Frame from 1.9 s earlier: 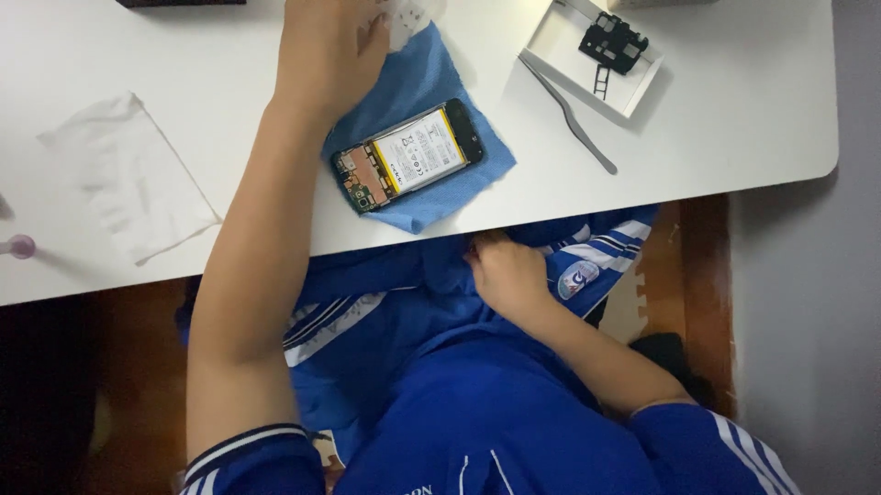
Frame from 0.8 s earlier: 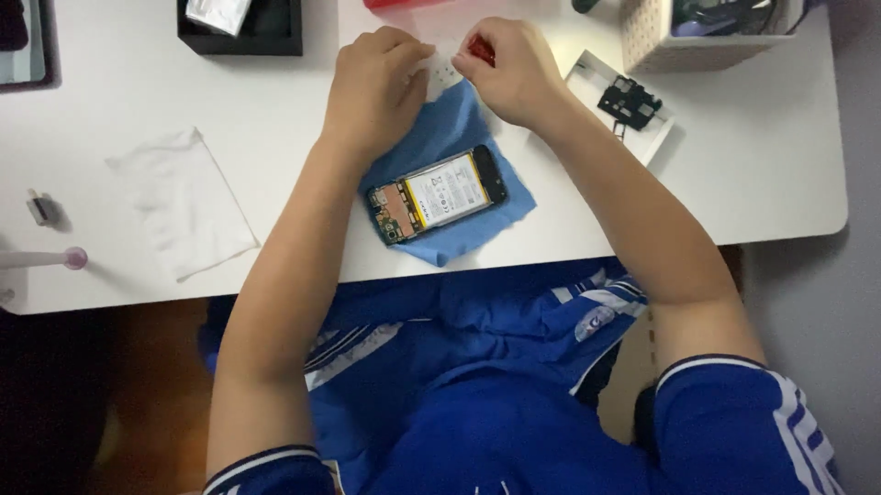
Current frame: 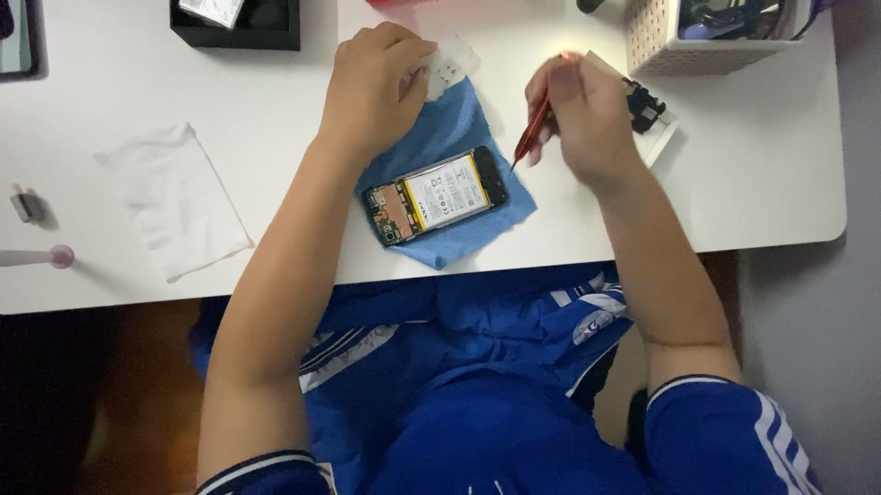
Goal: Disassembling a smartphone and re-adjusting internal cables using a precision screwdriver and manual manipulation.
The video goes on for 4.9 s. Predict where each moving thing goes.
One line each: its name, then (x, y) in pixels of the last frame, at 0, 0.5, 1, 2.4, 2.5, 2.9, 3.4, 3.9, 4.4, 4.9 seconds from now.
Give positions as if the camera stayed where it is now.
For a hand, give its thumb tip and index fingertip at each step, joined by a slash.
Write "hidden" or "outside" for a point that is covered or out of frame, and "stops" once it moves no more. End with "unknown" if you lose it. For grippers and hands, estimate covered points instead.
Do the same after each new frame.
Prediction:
red precision screwdriver: (534, 127) (529, 157) (528, 165) (511, 187) (513, 183) (514, 174) (517, 174) (514, 176) stops
right hand: (564, 64)/(531, 103) (544, 123)/(521, 151) (544, 140)/(522, 160) (491, 190)/(508, 168) (506, 187)/(515, 156) (503, 184)/(517, 148) (509, 181)/(520, 151) (510, 181)/(529, 142) (521, 179)/(527, 143) (497, 190)/(515, 156)

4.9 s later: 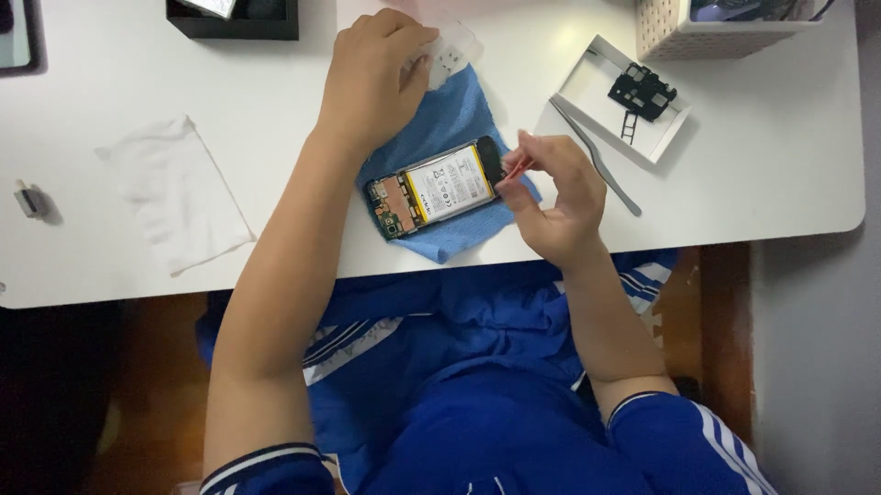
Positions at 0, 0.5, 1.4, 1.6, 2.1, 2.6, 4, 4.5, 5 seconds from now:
red precision screwdriver: (518, 168) (513, 173) (518, 177) (524, 172) (524, 172) (575, 165) (541, 0) (514, 126) (513, 131)
left hand: (419, 60)/(435, 36) (421, 61)/(437, 36) (418, 59)/(436, 35) (420, 60)/(436, 35) (419, 62)/(435, 37) (418, 60)/(436, 36) (449, 70)/(451, 39) (454, 62)/(451, 27) (453, 63)/(450, 31)
right hand: (504, 178)/(523, 142) (498, 175)/(516, 151) (499, 192)/(527, 155) (522, 170)/(532, 154) (533, 169)/(537, 148) (585, 156)/(626, 134) outside (498, 189)/(493, 143) (499, 185)/(491, 140)

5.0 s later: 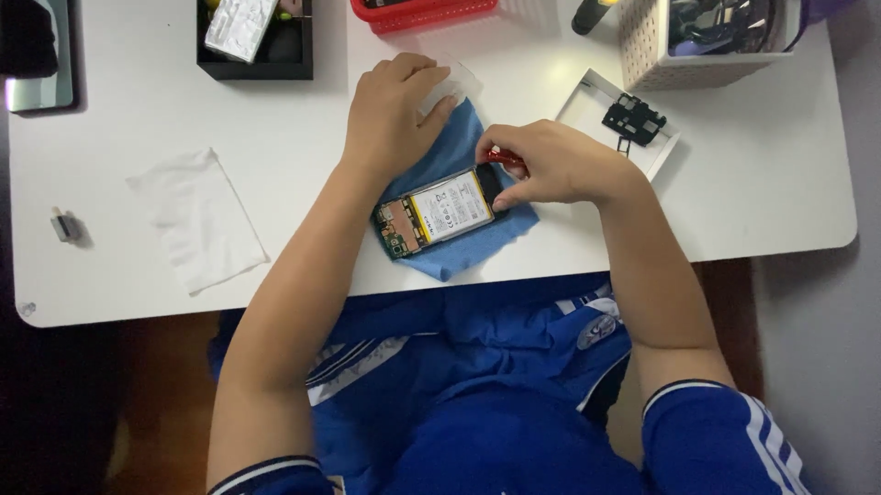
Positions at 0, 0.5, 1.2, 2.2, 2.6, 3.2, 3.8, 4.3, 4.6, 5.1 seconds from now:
red precision screwdriver: (507, 158) (502, 164) (497, 176) (482, 189) (476, 202) (481, 203) (482, 200) (508, 190) (544, 212) (540, 218)
right hand: (495, 208)/(487, 166) (497, 214)/(483, 174) (493, 211)/(490, 182) (486, 202)/(496, 185) (478, 213)/(498, 196) (484, 216)/(503, 196) (487, 212)/(501, 179) (492, 209)/(512, 168) (509, 229)/(526, 188) (507, 226)/(524, 194)

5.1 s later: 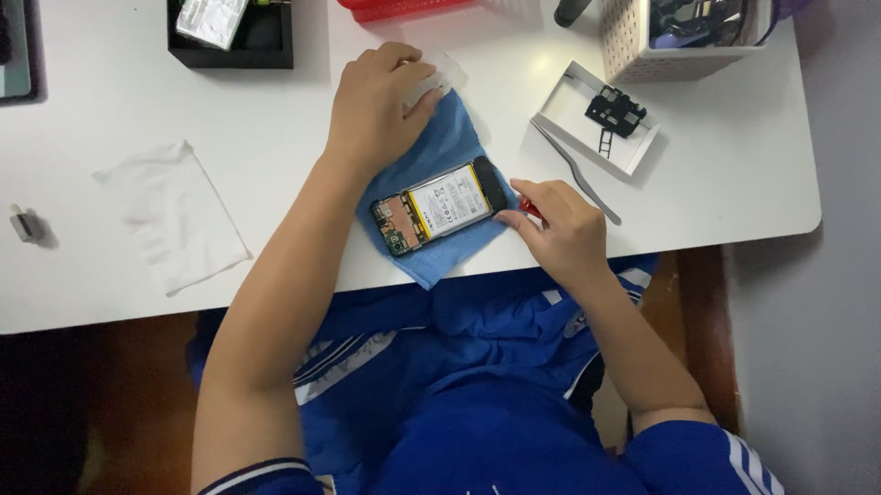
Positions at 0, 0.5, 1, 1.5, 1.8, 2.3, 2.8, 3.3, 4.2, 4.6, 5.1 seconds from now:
red precision screwdriver: (530, 208) (510, 217) (533, 202) (565, 181) (510, 107) (503, 115) (495, 113) (471, 107) stops
right hand: (498, 216)/(514, 184) (518, 196)/(488, 183) (494, 190)/(490, 184) (578, 175)/(535, 140) (503, 67)/(497, 108) (487, 84)/(509, 116) (444, 118)/(464, 93) (454, 122)/(469, 57) (457, 120)/(463, 69) (471, 117)/(473, 56) (457, 120)/(464, 61)

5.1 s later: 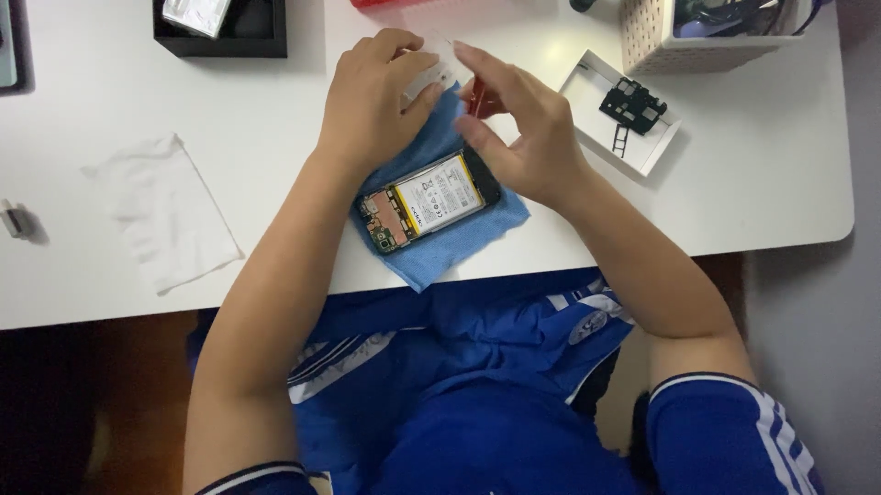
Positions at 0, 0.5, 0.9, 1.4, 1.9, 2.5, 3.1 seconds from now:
right hand: (455, 118)/(463, 54) (452, 125)/(462, 75) (452, 130)/(463, 67) (444, 135)/(458, 72) (478, 103)/(487, 43) (470, 108)/(471, 54) (475, 108)/(472, 48)

